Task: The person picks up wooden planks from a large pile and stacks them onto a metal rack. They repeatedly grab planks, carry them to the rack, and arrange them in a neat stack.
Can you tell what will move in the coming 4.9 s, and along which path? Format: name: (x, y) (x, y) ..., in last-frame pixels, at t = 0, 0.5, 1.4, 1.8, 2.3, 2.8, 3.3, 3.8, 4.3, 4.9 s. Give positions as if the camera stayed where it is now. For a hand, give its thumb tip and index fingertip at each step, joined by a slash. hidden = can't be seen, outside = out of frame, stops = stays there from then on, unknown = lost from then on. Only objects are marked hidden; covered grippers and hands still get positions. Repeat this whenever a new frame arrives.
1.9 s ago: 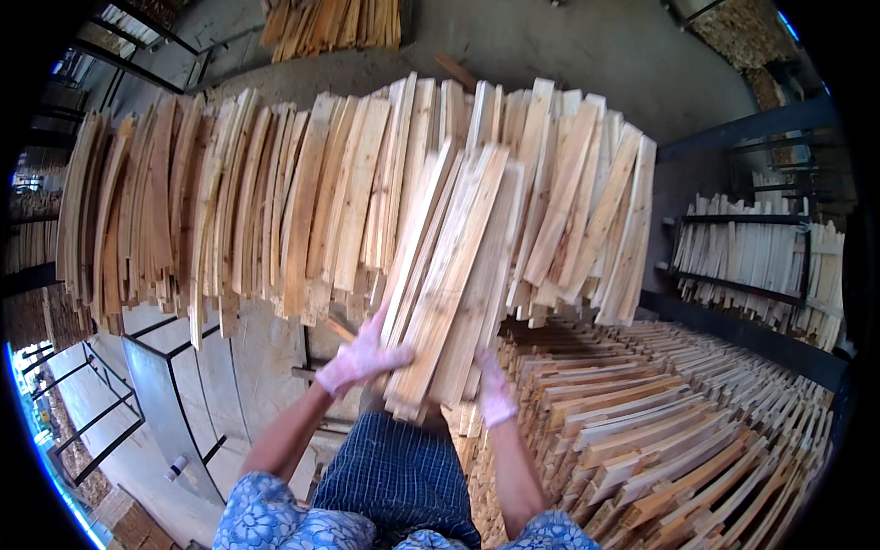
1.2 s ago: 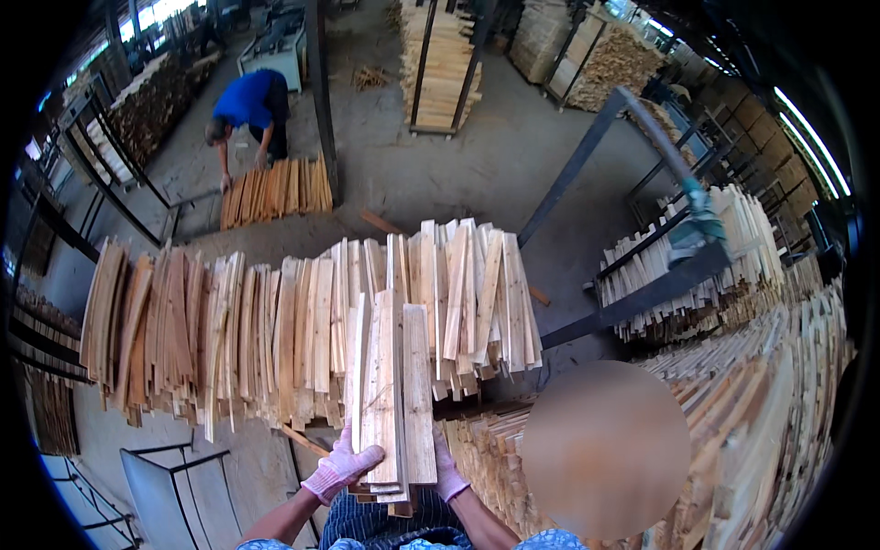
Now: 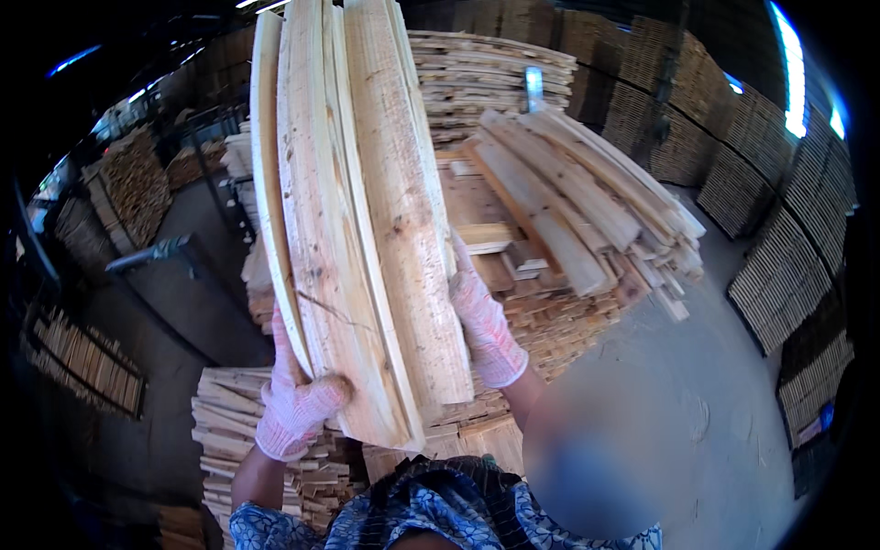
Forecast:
bundle of wide wooden planks: (360, 220) (603, 142) (534, 165) (527, 180) (546, 188) (549, 187) hidden hidden hidden hidden
bundle of pale wooden planks: (252, 407) (252, 407) (252, 407) (252, 407) (252, 407) (252, 407) (252, 407) (252, 407) (252, 407) (263, 392)
left hand: (344, 386)/(281, 298) (624, 149)/(609, 150) (500, 116)/(488, 131) (514, 142)/(484, 137) (474, 177)/(434, 172) (294, 389)/(291, 382) (362, 509)/(369, 510) (420, 521)/(433, 518) (338, 464)/(346, 468) (281, 398)/(270, 423)
right hand: (441, 280)/(440, 232) (685, 110)/(642, 125) (633, 134)/(613, 123) (626, 124)/(606, 123) (660, 135)/(642, 143) (555, 268)/(563, 253) (339, 411)/(335, 409) (373, 437)/(375, 437) (304, 398)/(299, 390) (279, 363)/(278, 340)

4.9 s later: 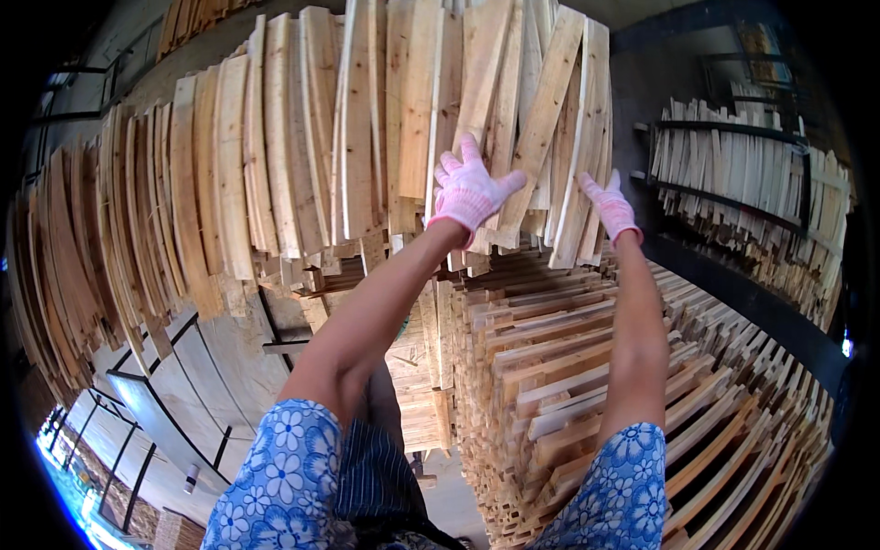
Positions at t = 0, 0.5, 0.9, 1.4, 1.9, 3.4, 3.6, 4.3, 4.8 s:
bundle of pale wooden planks: (533, 131) (519, 130) (519, 143) (517, 127) (465, 129) (343, 367) (331, 378) hidden hidden
left hand: (524, 188)/(463, 142) (523, 179)/(448, 149) (515, 170)/(450, 152) (530, 198)/(465, 169) (484, 197)/(416, 178) (335, 383)/(338, 366) (322, 404)/(311, 357) unknown
right hand: (588, 173)/(624, 169) (534, 186)/(580, 175) (544, 179)/(583, 168) (560, 191)/(568, 178) (493, 198)/(526, 186) (379, 359)/(351, 355) (370, 383)/(367, 351) unknown

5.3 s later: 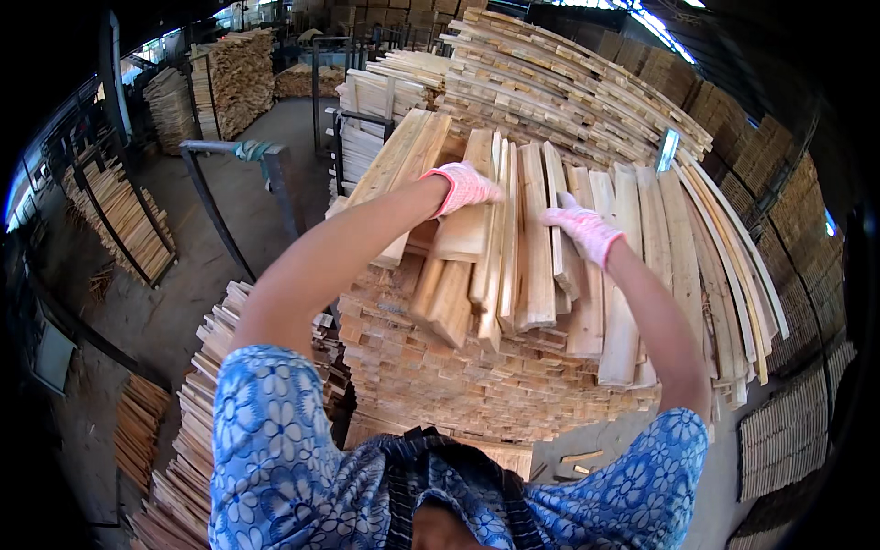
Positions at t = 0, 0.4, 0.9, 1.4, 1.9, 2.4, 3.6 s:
left hand: (480, 202)/(461, 169) (505, 200)/(481, 169) (505, 179)/(486, 155) (468, 208)/(460, 176) (502, 214)/(494, 211) (481, 356)/(520, 312) (506, 217)/(500, 206)
right hand: (536, 211)/(545, 191) (547, 212)/(555, 200) (544, 215)/(556, 201) (548, 220)/(568, 199) (548, 217)/(566, 207) (511, 196)/(513, 186) (543, 182)/(563, 167)

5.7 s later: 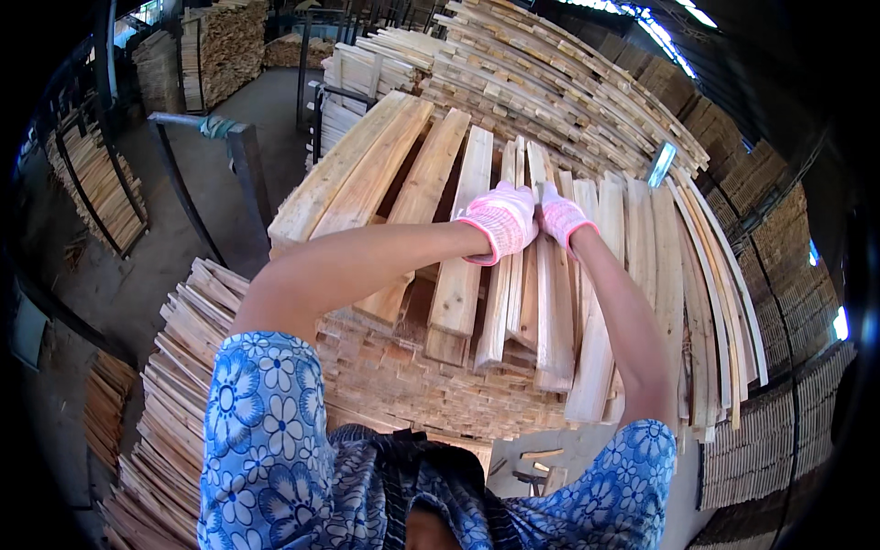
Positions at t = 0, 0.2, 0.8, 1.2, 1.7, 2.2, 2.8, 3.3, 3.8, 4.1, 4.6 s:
bundle of pale wooden planks: (512, 254) (510, 249) (511, 253) (519, 252) (502, 245) (468, 230) (457, 225) (454, 214) (470, 219) stops
left hand: (532, 221)/(515, 207) (530, 240)/(516, 214) (518, 221)/(505, 213) (524, 220)/(520, 213) (526, 226)/(541, 196) (362, 161)/(352, 171) (394, 151)/(365, 131) (400, 151)/(388, 146) (412, 128)/(389, 131) (407, 127)/(382, 126) (414, 128)/(389, 126)
right hand: (526, 213)/(544, 196) (529, 224)/(549, 204) (528, 206)/(538, 202) (537, 202)/(541, 195) (534, 205)/(553, 185) (491, 199)/(514, 185) (547, 250)/(566, 215) (542, 244)/(566, 207) (539, 211)/(553, 207) (573, 268)/(602, 244) (578, 275)/(606, 241)

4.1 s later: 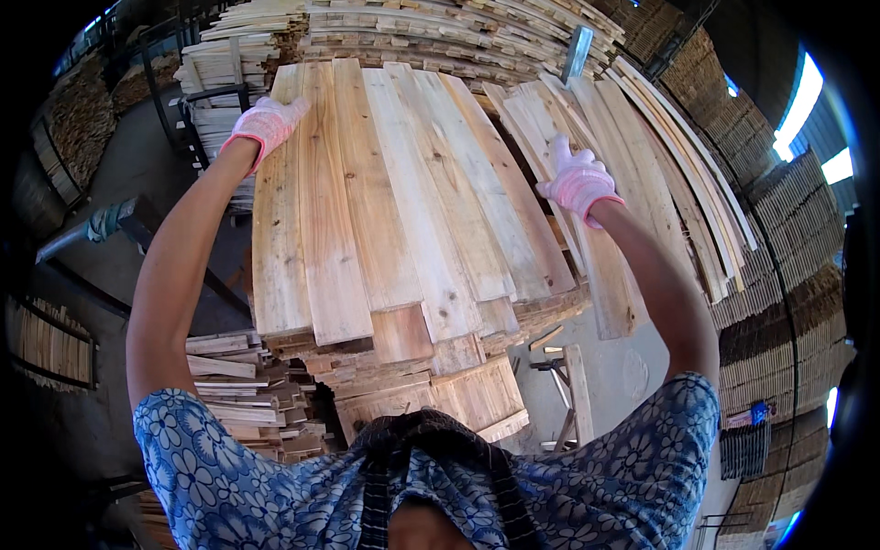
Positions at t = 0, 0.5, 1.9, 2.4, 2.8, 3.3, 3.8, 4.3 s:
pair of tan wooden slats: hidden hidden (542, 182) (553, 184) (539, 141) (343, 172) (373, 183) (369, 191)
bunch of whitish wooden slats: hidden hidden (657, 184) (649, 195) (645, 188) (556, 187) (613, 189) (601, 208)
left hand: (311, 100)/(276, 111) (319, 98)/(284, 107) (545, 155)/(538, 137) (583, 156)/(531, 125) (574, 86)/(512, 52) (360, 125)/(349, 86) (404, 177)/(376, 127) (406, 172)/(385, 117)
right hand: (549, 184)/(567, 150) (554, 188)/(567, 144) (584, 107)/(569, 123) (591, 112)/(574, 116) (590, 123)/(578, 119) (498, 123)/(511, 110) (535, 113)/(543, 102) (563, 158)/(564, 132)

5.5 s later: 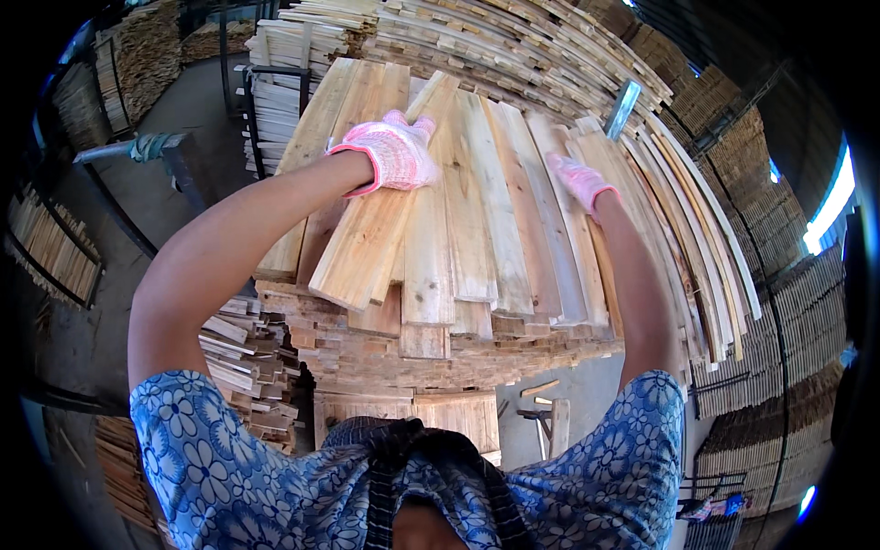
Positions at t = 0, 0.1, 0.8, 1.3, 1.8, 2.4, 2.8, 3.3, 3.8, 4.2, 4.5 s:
pair of tan wooden slats: (385, 190) (389, 190) (383, 187) (396, 189) (357, 175) (266, 392) (433, 402) (408, 379) (382, 360) stops
bunch of whitish wooden slats: (567, 213) (565, 217) (573, 234) (573, 234) (573, 234) hidden hidden hidden hidden hidden hidden
pair of pale wooden slats: hidden hidden (635, 250) (634, 237) (620, 208) (466, 119) (462, 115) (458, 32) (441, 77) (450, 73) (420, 82)
left hand: (430, 174)/(421, 124) (433, 176)/(423, 123) (427, 173)/(424, 113) (430, 171)/(426, 123) (423, 136)/(411, 78) (289, 405)/(285, 354) (467, 394)/(463, 364) (483, 368)/(468, 355) (486, 345)/(450, 345) (477, 384)/(447, 338) (485, 362)/(445, 324)
right hand: (551, 166)/(561, 161) (547, 166)/(552, 160) (609, 222)/(620, 197) (623, 216)/(630, 196) (617, 178)/(620, 167) (451, 131)/(436, 92) (422, 117)/(414, 75) (449, 43)/(445, 9) (423, 79)/(412, 66) (428, 75)/(421, 50) (405, 87)/(394, 56)

